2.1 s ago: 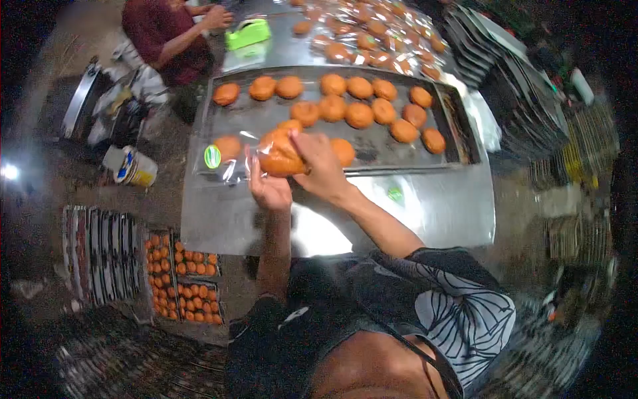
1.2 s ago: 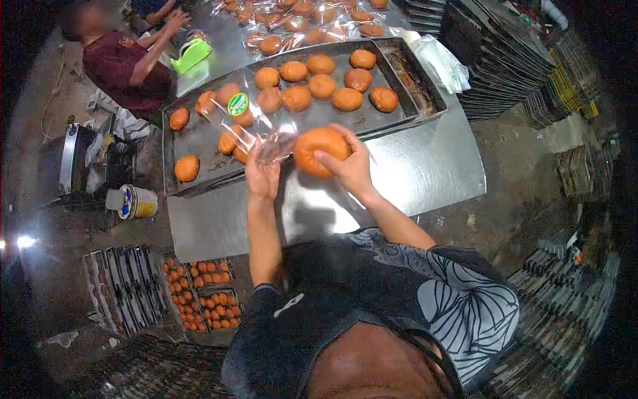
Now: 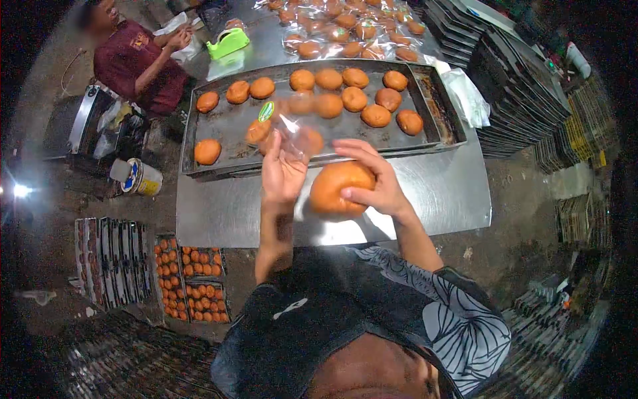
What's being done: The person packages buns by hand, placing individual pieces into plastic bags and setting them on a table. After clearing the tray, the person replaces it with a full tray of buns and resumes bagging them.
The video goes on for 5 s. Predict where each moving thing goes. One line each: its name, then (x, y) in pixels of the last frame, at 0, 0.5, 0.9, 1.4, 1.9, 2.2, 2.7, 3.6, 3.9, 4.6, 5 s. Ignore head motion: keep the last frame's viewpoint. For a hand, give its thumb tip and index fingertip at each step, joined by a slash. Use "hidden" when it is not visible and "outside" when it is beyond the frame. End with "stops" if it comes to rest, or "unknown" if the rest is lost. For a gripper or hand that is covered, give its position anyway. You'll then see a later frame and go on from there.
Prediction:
round golden bun: (342, 189) (355, 219) (330, 205) (341, 176) (329, 147) (313, 141) outside hidden hidden hidden hidden
round golden bun: (376, 116) (376, 116) (376, 116) (376, 116) (376, 116) (376, 116) (376, 116) (376, 116) (376, 116) (285, 151) hidden
clear bag with green label: (279, 125) (229, 133) (303, 123) (263, 122) (297, 129) (300, 134) outside hidden hidden hidden hidden
clear bag with green label: hidden hidden hidden hidden hidden (381, 179) (367, 183) (370, 132) (280, 157) (293, 142) hidden
left hand: (270, 135)/(285, 127) (233, 140)/(242, 130) (293, 133)/(311, 123) (261, 132)/(266, 126) (288, 140)/(310, 123) (307, 161)/(333, 144) (369, 203)/(367, 194) (360, 174)/(354, 157) (278, 161)/(282, 155) (294, 155)/(310, 144) (361, 210)/(359, 197)
right hand: (344, 194)/(339, 153) (354, 216)/(333, 189) (330, 206)/(313, 174) (337, 191)/(340, 157) (324, 149)/(364, 104) (327, 168)/(329, 145) (378, 202)/(376, 203) (400, 144)/(379, 130) (336, 153)/(344, 128) (307, 170)/(313, 148) (353, 101)/(355, 98)

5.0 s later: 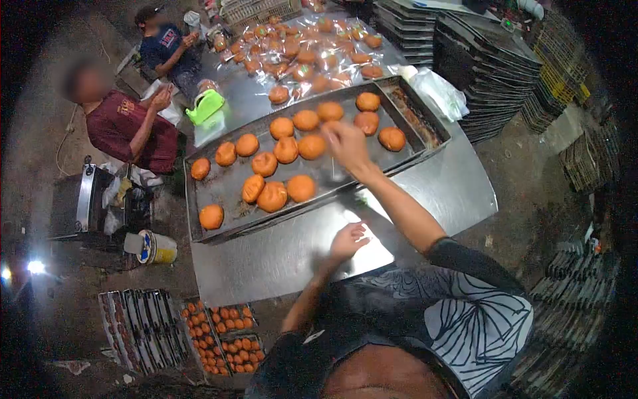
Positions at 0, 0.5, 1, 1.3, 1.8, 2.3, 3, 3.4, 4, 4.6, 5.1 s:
round golden bun: (301, 188) (301, 188) (301, 188) (301, 188) (285, 211) (328, 190) hidden hidden hidden hidden hidden
dented golden bun: (272, 196) (272, 196) (272, 196) (272, 196) (272, 196) (272, 196) (272, 196) (272, 196) (276, 195) (280, 194) (284, 15)
clear bag with green label: (359, 211) (366, 210) (346, 200) (256, 227) (254, 208) (328, 188) hidden hidden hidden hidden hidden
clear bag with green label: hidden hidden hidden hidden hidden (361, 211) (364, 211) (331, 179) (204, 255) (276, 189) (284, 16)
left hand: (365, 239)/(360, 227) (370, 225)/(373, 225) (358, 224)/(357, 219) (254, 226)/(261, 223) (256, 221)/(251, 204) (371, 231)/(371, 227) (381, 235)/(375, 232) (341, 212)/(328, 198) (205, 253)/(202, 249) (286, 203)/(297, 188) (364, 222)/(361, 221)
right hand: (326, 141)/(327, 138) (371, 235)/(372, 234) (366, 193)/(354, 188) (287, 218)/(289, 208) (278, 219)/(284, 190) (317, 160)/(318, 156) (384, 239)/(384, 235) (349, 181)/(334, 180) (277, 197)/(283, 183) (294, 198)/(303, 179) (347, 201)/(346, 195)

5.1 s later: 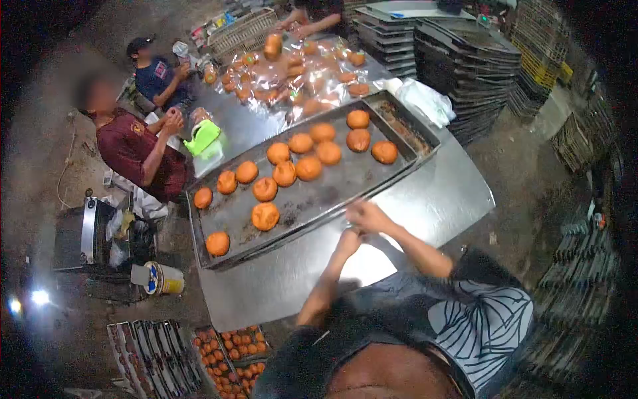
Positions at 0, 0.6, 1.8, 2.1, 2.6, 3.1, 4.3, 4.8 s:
round golden bun: (358, 120) (358, 120) (358, 120) (351, 122) (304, 214) (301, 210) hidden hidden
round golden bun: (384, 152) (384, 152) (384, 152) (384, 152) (384, 152) (384, 152) (384, 152) (292, 232)
clear bag with green label: hidden (372, 214) (305, 241) (299, 248) (280, 224) (302, 209) hidden hidden
clear bag with green label: hidden hidden hidden hidden hidden hidden (302, 228) (255, 253)
left hand: (367, 234)/(363, 234) (392, 210)/(388, 209) (301, 241)/(301, 238) (295, 246)/(295, 243) (282, 229)/(281, 220) (339, 236)/(338, 229) (298, 231)/(307, 224) (250, 257)/(249, 251)
right hand: (348, 216)/(347, 210) (390, 214)/(383, 209) (355, 134)/(356, 117) (343, 133)/(339, 121) (319, 225)/(305, 202) (309, 184)/(309, 181) (324, 226)/(315, 224) (293, 236)/(281, 222)

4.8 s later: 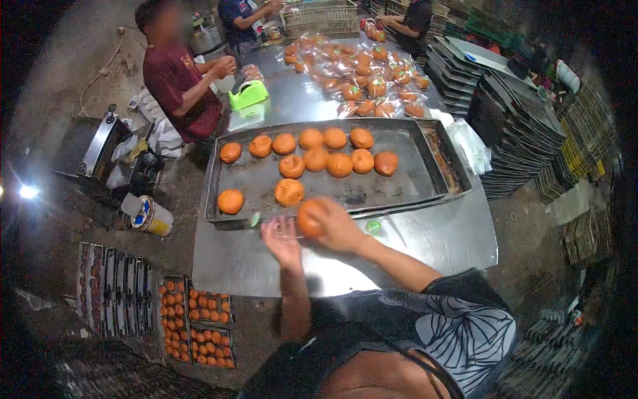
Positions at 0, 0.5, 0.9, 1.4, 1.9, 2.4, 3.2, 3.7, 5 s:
round golden bun: (313, 217) (330, 207) hidden hidden hidden hidden hidden hidden hidden
dark brown bun: (386, 163) (386, 163) (386, 163) (386, 163) (386, 163) (377, 164) (378, 200) hidden hidden
creased golden bun: (289, 193) (289, 193) (289, 193) (289, 193) (289, 193) (289, 193) (289, 193) (289, 193) (281, 216)
clear bag with green label: (270, 224) (327, 201) hidden hidden hidden hidden hidden hidden hidden
clear bag with green label: hidden hidden hidden (382, 229) (346, 219) (233, 264) (380, 200) hidden hidden
clear bag with green label: hidden hidden hidden hidden hidden hidden (376, 236) (384, 227) (245, 216)
left hand: (265, 227)/(264, 221) (334, 215)/(342, 205) (386, 252)/(385, 245) (396, 250)/(397, 250) (348, 234)/(349, 225) (238, 257)/(236, 254) (385, 250)/(381, 238) (390, 241)/(389, 241) (235, 222)/(235, 215)
right hand: (321, 222)/(317, 204) (347, 221)/(362, 198) (372, 174)/(375, 164) (402, 253)/(403, 254) (374, 215)/(357, 210) (368, 167)/(369, 160) (384, 180)/(381, 178) (389, 262)/(387, 255) (276, 215)/(298, 179)

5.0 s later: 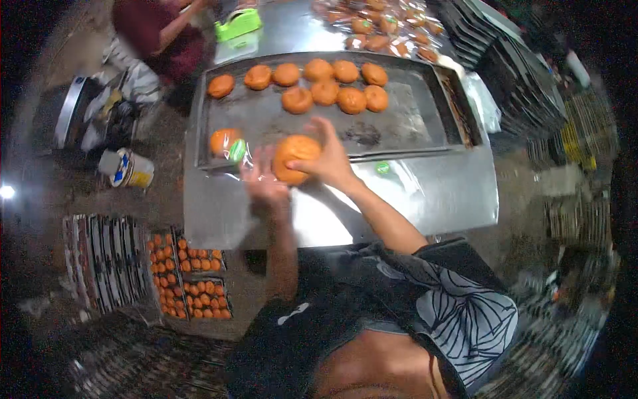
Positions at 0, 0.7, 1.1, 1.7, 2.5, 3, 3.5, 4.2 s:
creased golden bun: (296, 160) (428, 60) hidden hidden hidden hidden hidden hidden
round golden bun: (351, 100) (351, 100) (351, 100) (351, 100) (340, 125) (332, 151) (381, 137) hidden
clear bag with green label: (252, 162) (449, 64) hidden hidden hidden hidden hidden hidden
clear bag with green label: hidden hidden (403, 179) (383, 135) (267, 154) (305, 143) (393, 137) hidden
left hand: (242, 171)/(239, 161) (411, 203)/(408, 189) (406, 193)/(404, 192) (373, 159)/(367, 148) (268, 156)/(266, 150) (322, 151)/(318, 138) (395, 191)/(390, 182) (401, 208)/(397, 208)
right hand: (296, 161)/(323, 117) (420, 90)/(418, 80) (416, 208)/(411, 198) (414, 147)/(390, 137) (348, 139)/(353, 116) (348, 174)/(348, 143) (398, 128)/(401, 112) (406, 217)/(405, 220)

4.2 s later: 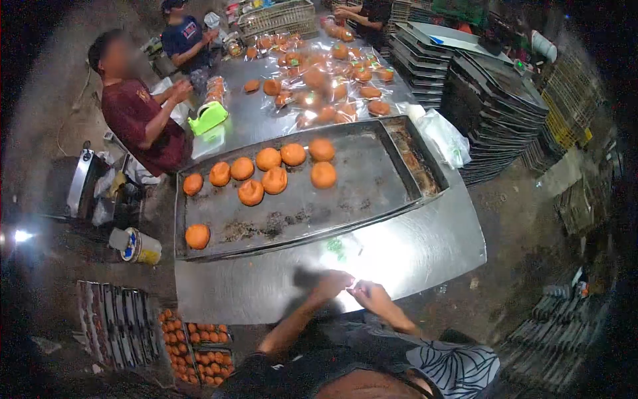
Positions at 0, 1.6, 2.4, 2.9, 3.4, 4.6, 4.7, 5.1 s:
browned round bun: (192, 184) (230, 256) (294, 67) hidden hidden hidden hidden hidden
dented golden bun: (219, 174) (219, 174) (219, 174) (219, 174) (219, 174) (260, 249) (257, 236) (304, 93)
clear bag with green label: (341, 258) (193, 252) (294, 71) hidden hidden hidden hidden hidden
clear bag with green label: hidden hidden hidden (334, 259) (248, 250) (232, 250) (244, 246) (307, 102)
left hand: (352, 281)/(352, 280) (200, 264)/(206, 252) (338, 269)/(339, 264) (350, 282)/(351, 282) (255, 256)/(265, 247) (229, 256)/(243, 240) (245, 254)/(261, 240) (346, 275)/(344, 264)
right hand: (357, 289)/(359, 291) (217, 270)/(209, 242) (314, 231)/(322, 205) (355, 291)/(356, 288) (269, 257)/(261, 257) (254, 275)/(263, 232) (259, 264)/(277, 227) (285, 172)/(288, 154)

